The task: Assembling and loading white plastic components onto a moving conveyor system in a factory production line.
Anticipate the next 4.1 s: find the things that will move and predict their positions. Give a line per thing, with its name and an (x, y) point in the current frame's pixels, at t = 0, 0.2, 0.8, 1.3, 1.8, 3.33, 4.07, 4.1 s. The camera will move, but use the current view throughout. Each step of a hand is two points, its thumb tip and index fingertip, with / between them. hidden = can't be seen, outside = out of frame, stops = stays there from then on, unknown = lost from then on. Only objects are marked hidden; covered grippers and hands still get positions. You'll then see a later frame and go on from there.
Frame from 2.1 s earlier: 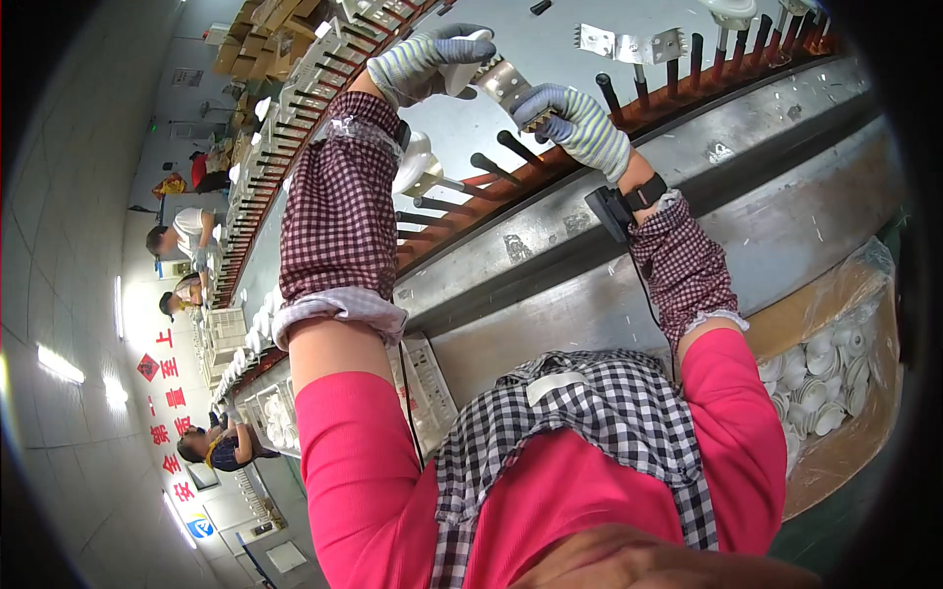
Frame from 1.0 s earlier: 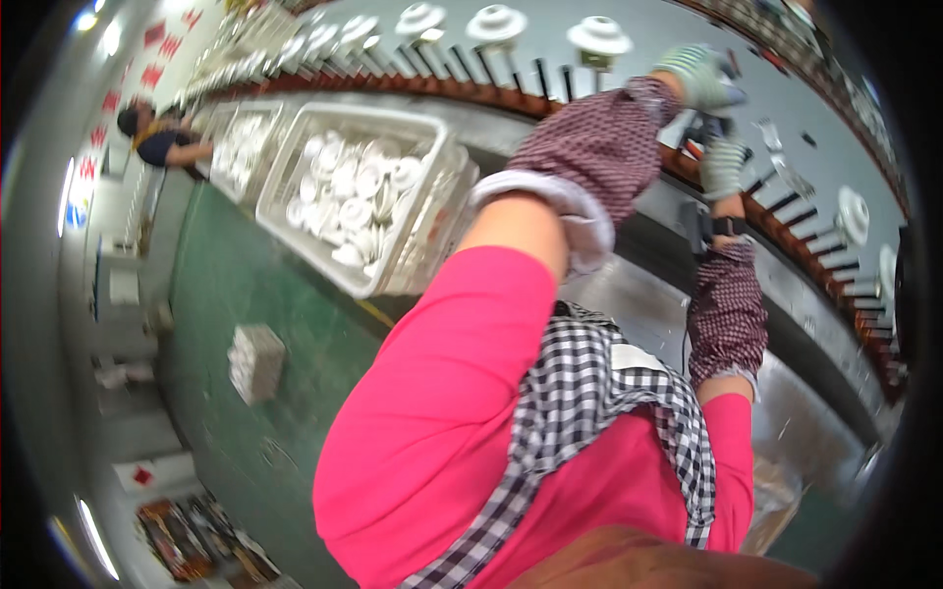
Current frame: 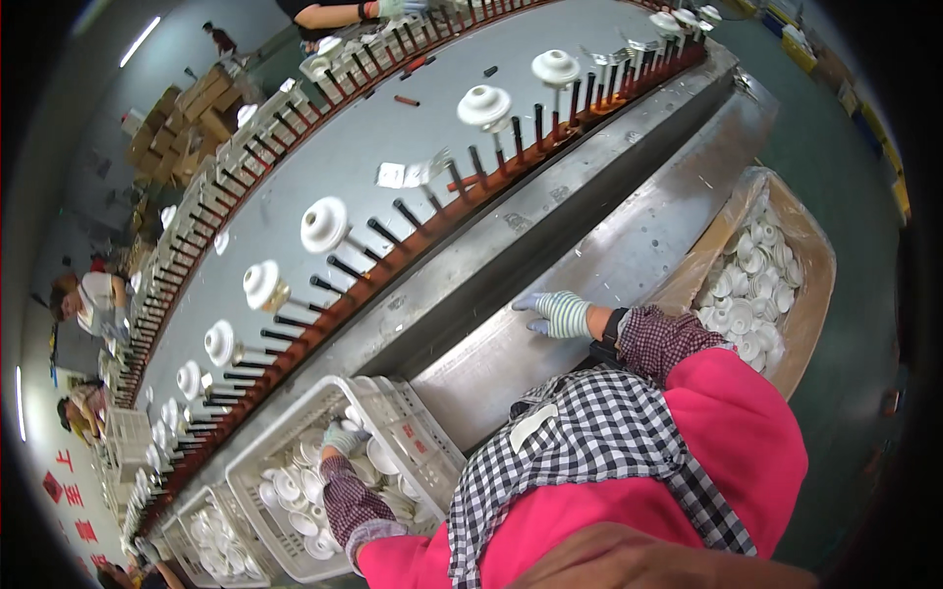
white round plastic cover: hidden (350, 432) (556, 100) (536, 37) (509, 72) (289, 209) stops
left hand: (368, 434)/(339, 419) (360, 441)/(327, 427) (501, 162)/(446, 134) (514, 55)/(503, 53) (486, 85)/(479, 85) (374, 463)/(361, 453) (530, 187)/(546, 184) (539, 174)/(552, 174)
right hand: (533, 320)/(519, 298) (573, 303)/(561, 285) (548, 83)/(549, 65) (553, 105)/(537, 99) (491, 131)/(486, 131) (468, 294)/(460, 285) (537, 202)/(519, 195) (543, 193)/(525, 187)

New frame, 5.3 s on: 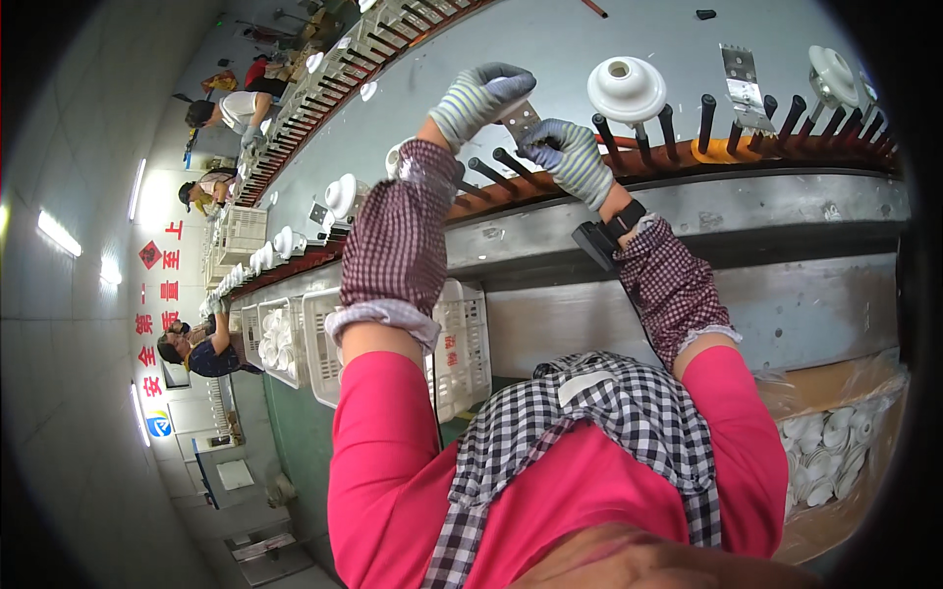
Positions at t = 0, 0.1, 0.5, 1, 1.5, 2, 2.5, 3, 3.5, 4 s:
white round plastic cover: (508, 103) (493, 119) (468, 163) (397, 181) (340, 197) (340, 197) (340, 197) (340, 197) hidden hidden
white round plastic cover: hidden hidden hidden hidden hidden (370, 298) (597, 267) (657, 85) (633, 44) (560, 98)
left hand: (524, 86)/(527, 84) (510, 98)/(513, 94) (482, 133)/(481, 122) (433, 179)/(405, 155) (403, 288)/(395, 284) (366, 289)/(363, 285) (569, 232)/(618, 239) (613, 108)/(593, 76) (605, 35)/(601, 43) (565, 91)/(554, 81)
right hand: (518, 152)/(516, 145) (503, 156)/(502, 146) (464, 177)/(468, 163) (475, 192)/(475, 164) (641, 302)/(644, 289) (639, 303)/(645, 291) (597, 239)/(590, 221) (634, 109)/(646, 76) (629, 126)/(619, 113) (543, 128)/(543, 119)

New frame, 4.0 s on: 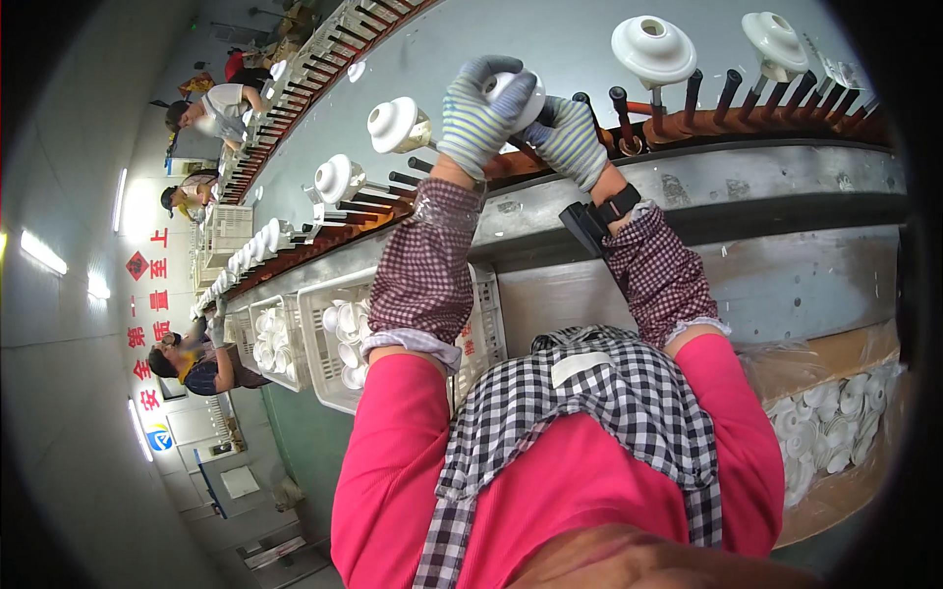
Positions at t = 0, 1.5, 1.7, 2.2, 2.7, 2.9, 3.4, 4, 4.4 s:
white round plastic cover: (511, 97) (430, 106) (430, 106) (430, 106) (430, 106) (430, 106) (430, 106) hidden hidden
white round plastic cover: hidden (556, 266) (740, 306) hidden hidden hidden outside (543, 15) (543, 15)
left hand: (532, 79)/(520, 68) (494, 224)/(494, 199) (650, 252)/(678, 222) unknown
right hand: (511, 124)/(511, 112) (584, 241)/(589, 202) (670, 248)/(666, 222) (769, 45)/(770, 14) (748, 36)/(727, 24) (718, 23)/(707, 21) (654, 30)/(645, 31) (592, 46)/(578, 29) (714, 153)/(705, 137)

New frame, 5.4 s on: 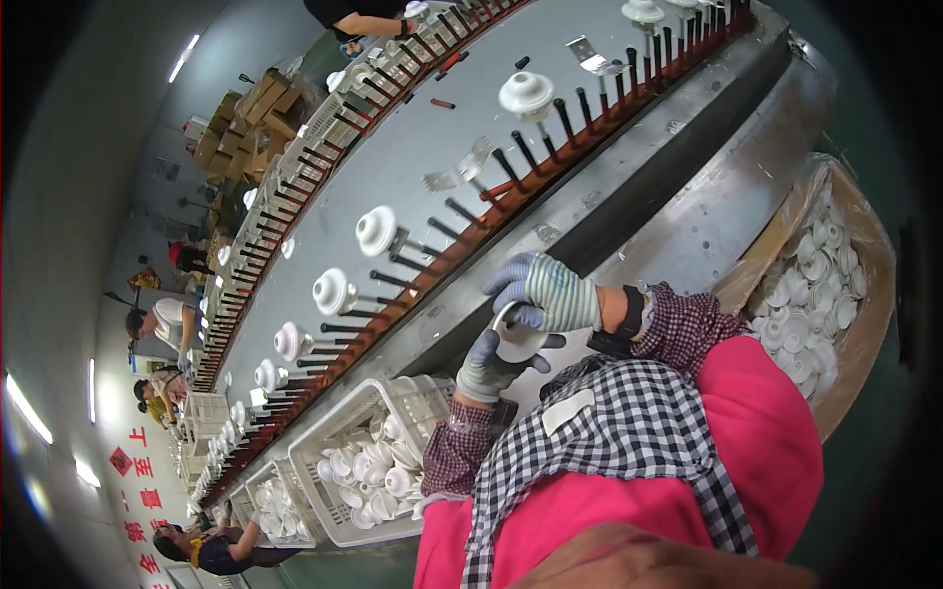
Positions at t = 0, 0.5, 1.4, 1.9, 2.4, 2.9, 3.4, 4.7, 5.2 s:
white round plastic cover: (519, 331) (534, 38) (485, 125) (399, 194) (381, 170) stops
white round plastic cover: hidden hidden hidden hidden hidden (446, 318) (643, 33) outside outside
left hand: (484, 331)/(531, 301) (530, 72)/(506, 62) (480, 136)/(469, 134) (444, 169)/(425, 162) (413, 438)/(395, 436) (465, 323)/(457, 317) (604, 124)/(586, 114) (565, 4)/(558, 13) (541, 41)/(524, 42)
right hand: (513, 315)/(499, 303) (561, 120)/(553, 94) (474, 177)/(468, 175) (453, 184)/(450, 182) (580, 219)/(572, 205) (555, 241)/(536, 222) (638, 165)/(618, 146) (575, 46)/(570, 46) (539, 76)/(533, 77)

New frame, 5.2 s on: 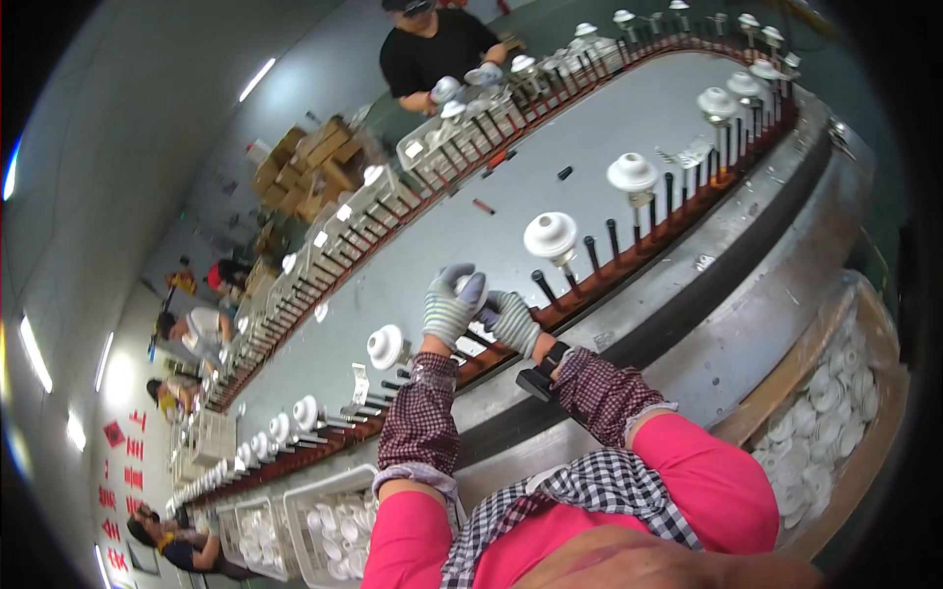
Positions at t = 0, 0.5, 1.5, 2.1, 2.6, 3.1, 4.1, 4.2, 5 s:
white round plastic cover: (469, 290) (325, 418) (325, 418) (325, 418) (325, 418) (325, 418) hidden hidden hidden
white round plastic cover: hidden hidden (433, 500) (548, 422) (498, 456) (486, 447) (596, 178) (589, 192) (517, 274)
left hand: (478, 278)/(468, 270) (366, 484)/(334, 471) (438, 490)/(438, 469) (512, 429)/(521, 384) (487, 445)/(515, 408) (457, 439)/(490, 402) (603, 173)/(590, 172) (582, 187)/(579, 190) (534, 260)/(514, 250)
right hand: (471, 314)/(469, 309) (538, 378)/(539, 357) (468, 480)/(457, 452) (548, 454)/(538, 436) (526, 474)/(517, 454) (613, 299)/(611, 285) (614, 255)/(605, 241) (608, 258)/(594, 251) (518, 291)/(516, 289)

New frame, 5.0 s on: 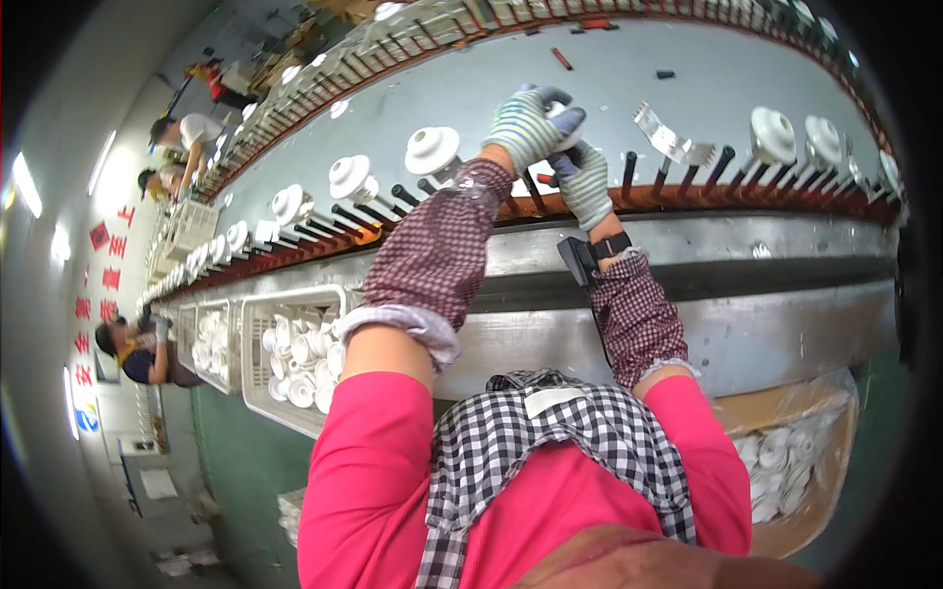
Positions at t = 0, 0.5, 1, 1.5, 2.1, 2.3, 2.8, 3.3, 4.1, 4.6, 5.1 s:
white round plastic cover: (560, 125) (406, 138) (406, 138) (406, 138) (406, 138) (406, 138) hidden hidden hidden hidden hidden
white round plastic cover: hidden hidden (273, 344) (510, 281) (649, 252) (664, 171) (634, 33) (540, 54) (496, 120) (449, 138) (513, 107)
left hand: (584, 125)/(564, 104) (412, 277)/(395, 240) (307, 341)/(303, 334) (472, 273)/(466, 265) (684, 230)/(675, 208) (720, 174)/(665, 133) (683, 42)/(653, 24) (579, 31)/(560, 39) (512, 92)/(507, 94) (455, 122)/(442, 120) (389, 304)/(379, 296)
right hand: (550, 151)/(548, 147) (605, 267)/(606, 250) (584, 350)/(585, 341) (541, 293)/(540, 252) (667, 224)/(658, 198) (678, 118)/(704, 81) (661, 147)/(659, 123) (590, 128)/(588, 107) (506, 148)/(500, 145) (448, 168)/(444, 164) (555, 248)/(550, 229)

